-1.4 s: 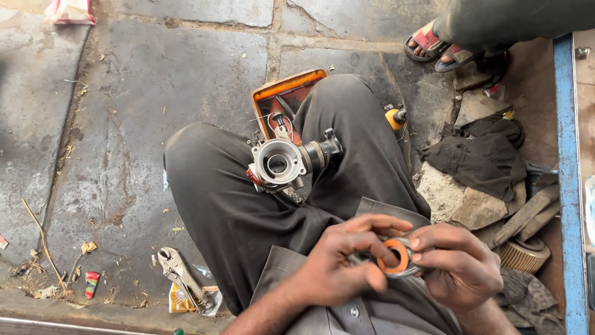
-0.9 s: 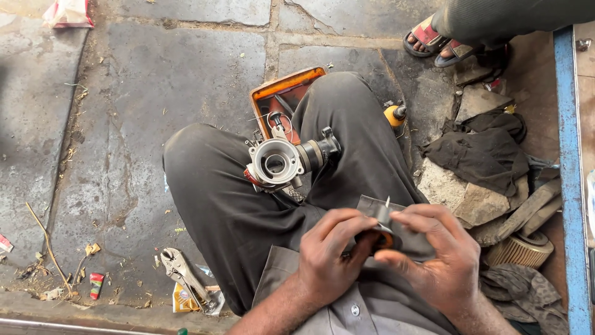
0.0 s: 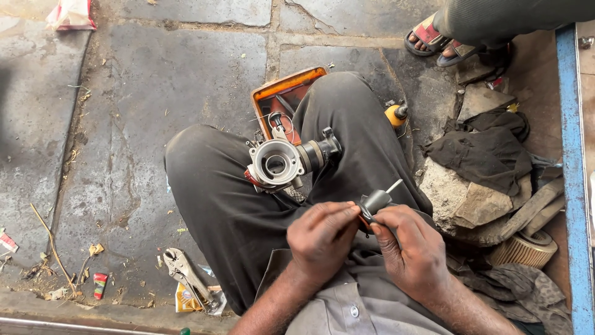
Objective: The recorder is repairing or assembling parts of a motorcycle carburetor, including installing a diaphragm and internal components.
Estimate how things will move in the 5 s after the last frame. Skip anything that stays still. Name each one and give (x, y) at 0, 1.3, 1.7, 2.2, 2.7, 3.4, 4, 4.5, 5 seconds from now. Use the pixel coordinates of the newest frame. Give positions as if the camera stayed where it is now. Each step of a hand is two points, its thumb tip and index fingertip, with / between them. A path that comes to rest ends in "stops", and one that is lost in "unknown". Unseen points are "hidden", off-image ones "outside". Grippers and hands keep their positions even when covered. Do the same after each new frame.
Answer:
carburetor slide with rubber diaphragm and needle: (374, 205) (426, 252) (416, 248) (393, 197) (389, 198) (386, 216) (375, 285) (374, 291) (378, 292)
left hand: (359, 214)/(354, 207) (400, 278)/(407, 283) (404, 280)/(397, 281) (377, 211)/(371, 210) (367, 201)/(354, 202) (363, 216)/(370, 199) (355, 271)/(360, 262) (358, 281)/(356, 277) (362, 280)/(351, 278)
right hand: (372, 227)/(377, 219) (427, 254)/(454, 244) (408, 258)/(441, 240) (386, 211)/(412, 192) (382, 211)/(405, 194) (384, 230)/(407, 207) (381, 276)/(375, 257) (380, 277)/(385, 263) (375, 284)/(370, 265)

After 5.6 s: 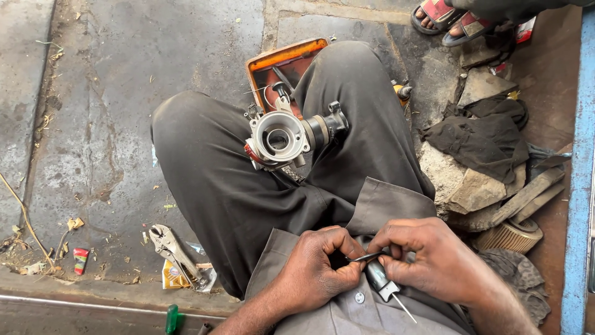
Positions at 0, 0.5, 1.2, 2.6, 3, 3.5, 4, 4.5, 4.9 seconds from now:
carburetor slide with rubber diaphragm and needle: (377, 273) (378, 271) (380, 279) (359, 220) (366, 203) (373, 200) (368, 202) (355, 202) (372, 218)
left hand: (359, 269)/(352, 266) (359, 268)/(354, 263) (361, 273)/(352, 270) (340, 215)/(327, 214) (345, 204)/(336, 204) (352, 209)/(343, 197) (354, 206)/(343, 174) (352, 207)/(352, 183) (360, 203)/(366, 195)
right hand: (384, 265)/(373, 251) (390, 258)/(372, 247) (394, 269)/(377, 258) (371, 219)/(360, 200) (366, 213)/(362, 190) (367, 217)/(365, 183) (382, 210)/(371, 184) (381, 202)/(371, 184) (388, 198)/(383, 195)

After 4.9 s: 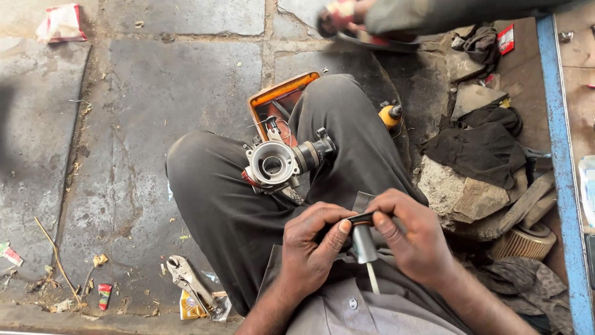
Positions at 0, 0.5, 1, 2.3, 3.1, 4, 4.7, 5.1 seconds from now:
carburetor slide with rubber diaphragm and needle: (362, 236) (354, 218) (347, 217) (361, 242) (373, 238) (372, 242) (371, 249) (368, 248)
left hand: (348, 223)/(353, 215) (349, 228)/(341, 218) (340, 226)/(332, 225) (353, 234)/(342, 213) (354, 247)/(347, 251) (357, 246)/(352, 253) (355, 258)/(343, 263) (365, 254)/(356, 254)
right hand: (376, 216)/(372, 214) (352, 246)/(343, 225) (349, 245)/(357, 219) (368, 232)/(365, 218) (362, 234)/(369, 216) (359, 235)/(368, 213) (358, 241)/(367, 218) (356, 241)/(368, 216)

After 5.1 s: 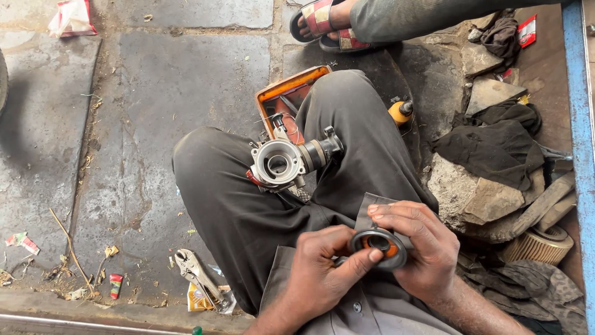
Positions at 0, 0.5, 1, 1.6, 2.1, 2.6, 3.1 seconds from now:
carburetor slide with rubber diaphragm and needle: (378, 248) (377, 220) (368, 213) (378, 210) (376, 209) (367, 200) (369, 217)
left hand: (374, 254)/(366, 253) (361, 242)/(339, 227) (347, 223)/(336, 217) (357, 220)/(355, 205) (355, 211)/(359, 213) (346, 196)/(353, 205) (352, 192)/(366, 208)
right hand: (366, 241)/(379, 216) (380, 223)/(383, 202) (362, 230)/(376, 204) (371, 227)/(386, 199) (385, 226)/(392, 191) (388, 218)/(382, 180) (382, 221)/(371, 182)

